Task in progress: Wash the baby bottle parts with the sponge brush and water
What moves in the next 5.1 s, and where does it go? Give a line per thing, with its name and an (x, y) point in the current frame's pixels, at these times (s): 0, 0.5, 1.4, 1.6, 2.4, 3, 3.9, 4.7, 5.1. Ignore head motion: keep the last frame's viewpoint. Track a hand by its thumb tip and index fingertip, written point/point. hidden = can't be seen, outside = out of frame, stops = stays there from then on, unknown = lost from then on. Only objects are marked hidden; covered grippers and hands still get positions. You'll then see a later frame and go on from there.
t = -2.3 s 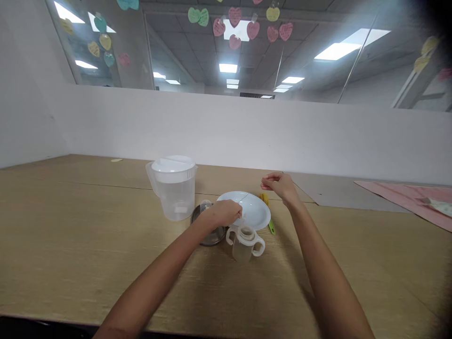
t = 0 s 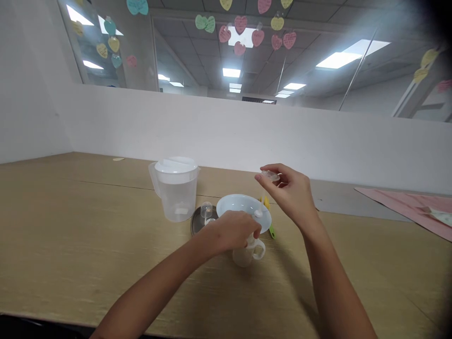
weighted straw with clear disc: (266, 186) (267, 185) (255, 200) (253, 201) (238, 218) (241, 213) (258, 210) (255, 220) (259, 210)
left hand: (245, 240)/(255, 240) (237, 235)/(249, 238) (244, 240)/(243, 234) (248, 231)/(239, 228) (230, 230)/(235, 220) (230, 218)/(233, 210) (248, 240)/(254, 237) (250, 245)/(252, 239) (251, 238)/(254, 239)
right hand: (261, 175)/(262, 172) (259, 178)/(260, 174) (249, 191)/(248, 187) (248, 194)/(248, 189) (241, 229)/(244, 219) (251, 219)/(243, 216) (258, 208)/(254, 206) (254, 218)/(255, 222) (257, 209)/(255, 210)

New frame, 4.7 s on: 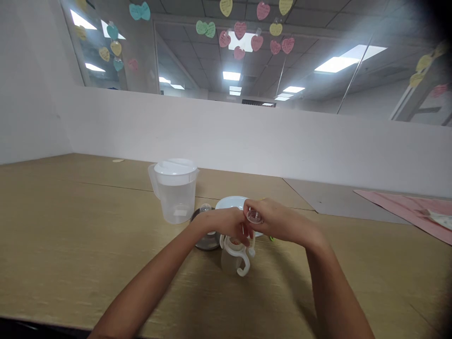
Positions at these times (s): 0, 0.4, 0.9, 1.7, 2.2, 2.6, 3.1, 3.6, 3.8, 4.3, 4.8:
weighted straw with clear disc: (253, 222) (256, 212) (249, 221) (236, 239) (236, 242) stops
white screw collar with nipple: (210, 229) (210, 229) (210, 229) (210, 229) (210, 229) (209, 227) (236, 192) (252, 182) (251, 182) (248, 180) (242, 184)
left hand: (248, 248)/(251, 241) (249, 240)/(252, 241) (238, 244)/(241, 240) (202, 225)/(203, 221) (204, 232)/(208, 226) (211, 227)/(213, 225) (229, 187)/(233, 188) (249, 182)/(253, 175) (249, 182)/(252, 178) (246, 178)/(250, 173) (242, 185)/(243, 184)
right hand: (252, 220)/(253, 224) (255, 211)/(253, 212) (247, 221)/(250, 226) (235, 241)/(237, 231) (236, 237)/(236, 223) (237, 239)/(235, 223) (237, 202)/(233, 186) (251, 182)/(252, 183) (249, 182)/(249, 180) (249, 181)/(246, 178) (247, 186)/(244, 186)

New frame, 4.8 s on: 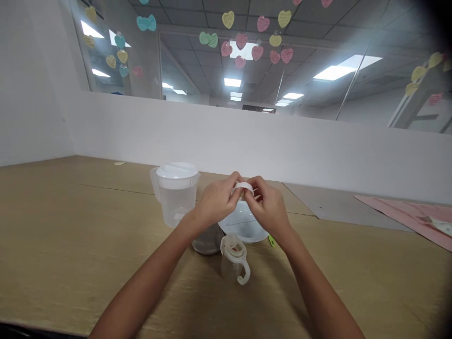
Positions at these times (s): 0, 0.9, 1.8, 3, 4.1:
white screw collar with nipple: (243, 188) (244, 184) (250, 182) stops
left hand: (243, 189)/(243, 188) (241, 184)/(253, 180) (247, 185)/(254, 175) (244, 184)/(253, 175) (248, 185)/(258, 175)
right hand: (248, 191)/(245, 190) (249, 187)/(249, 181) (256, 184)/(255, 179) (256, 188)/(252, 182) (255, 188)/(252, 179)

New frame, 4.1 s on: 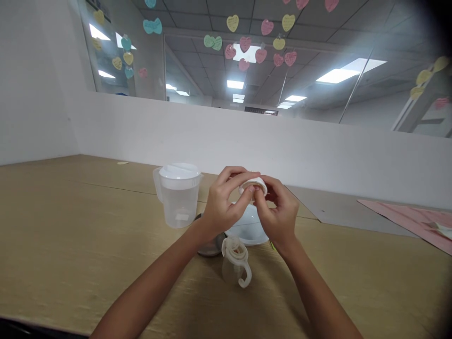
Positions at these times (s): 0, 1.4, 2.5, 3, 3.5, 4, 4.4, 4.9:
white screw collar with nipple: (254, 185) (254, 188) (257, 187) (249, 192) (256, 199) (255, 217) (254, 235) (247, 242)
left hand: (252, 187)/(262, 176) (244, 187)/(260, 180) (247, 191)/(266, 178) (241, 199)/(263, 181) (261, 200)/(266, 180) (242, 229)/(246, 212) (249, 254)/(247, 237) (243, 250)/(241, 233)
right hand: (258, 190)/(256, 180) (259, 194)/(260, 195) (259, 193)/(259, 185) (253, 196)/(254, 191) (263, 184)/(256, 182) (261, 203)/(259, 207) (257, 228)/(258, 231) (252, 233)/(251, 237)

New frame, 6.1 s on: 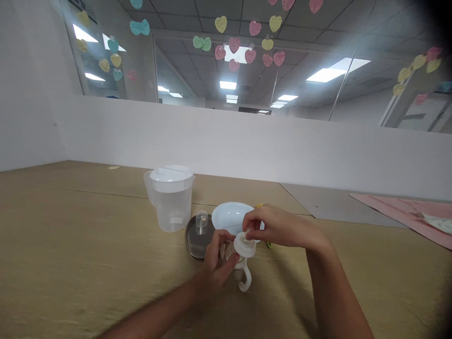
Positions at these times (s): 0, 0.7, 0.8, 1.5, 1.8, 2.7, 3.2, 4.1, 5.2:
baby bottle with white handles: (235, 268) (239, 269) (241, 270) (244, 272) (244, 272) (241, 269) (241, 268) (239, 267) (244, 268)
white screw collar with nipple: (245, 245) (241, 247) (240, 247) (243, 254) (243, 254) (239, 252) (238, 251) (237, 251) (242, 249)
left hand: (236, 253)/(233, 241) (238, 256)/(235, 235) (239, 259)/(236, 235) (253, 276)/(246, 241) (254, 279)/(247, 246) (251, 274)/(245, 238) (252, 274)/(244, 236) (250, 273)/(244, 236) (248, 266)/(242, 235)
right hand: (251, 234)/(250, 238) (247, 237)/(246, 241) (247, 238)/(245, 242) (251, 242)/(237, 249) (253, 239)/(241, 254) (240, 237)/(247, 241) (241, 246)/(231, 238) (233, 240)/(229, 235) (244, 252)/(246, 227)

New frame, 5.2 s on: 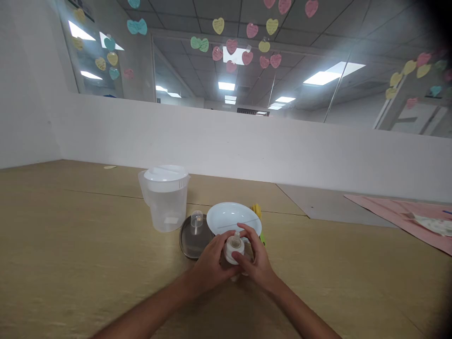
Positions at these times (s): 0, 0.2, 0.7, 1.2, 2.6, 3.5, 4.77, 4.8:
clear bottle cap: (196, 222) (196, 222) (196, 222) (197, 222) (234, 244) stops
left hand: (240, 266)/(235, 235) (239, 265)/(236, 234) (209, 224)/(210, 211) (202, 229)/(203, 222) (232, 259)/(234, 236) (235, 259)/(233, 234) (235, 255)/(232, 235) (235, 255)/(232, 235)
right hand: (236, 252)/(239, 227) (235, 251)/(241, 230) (233, 255)/(237, 235) (232, 257)/(237, 236) (233, 259)/(239, 231) stops

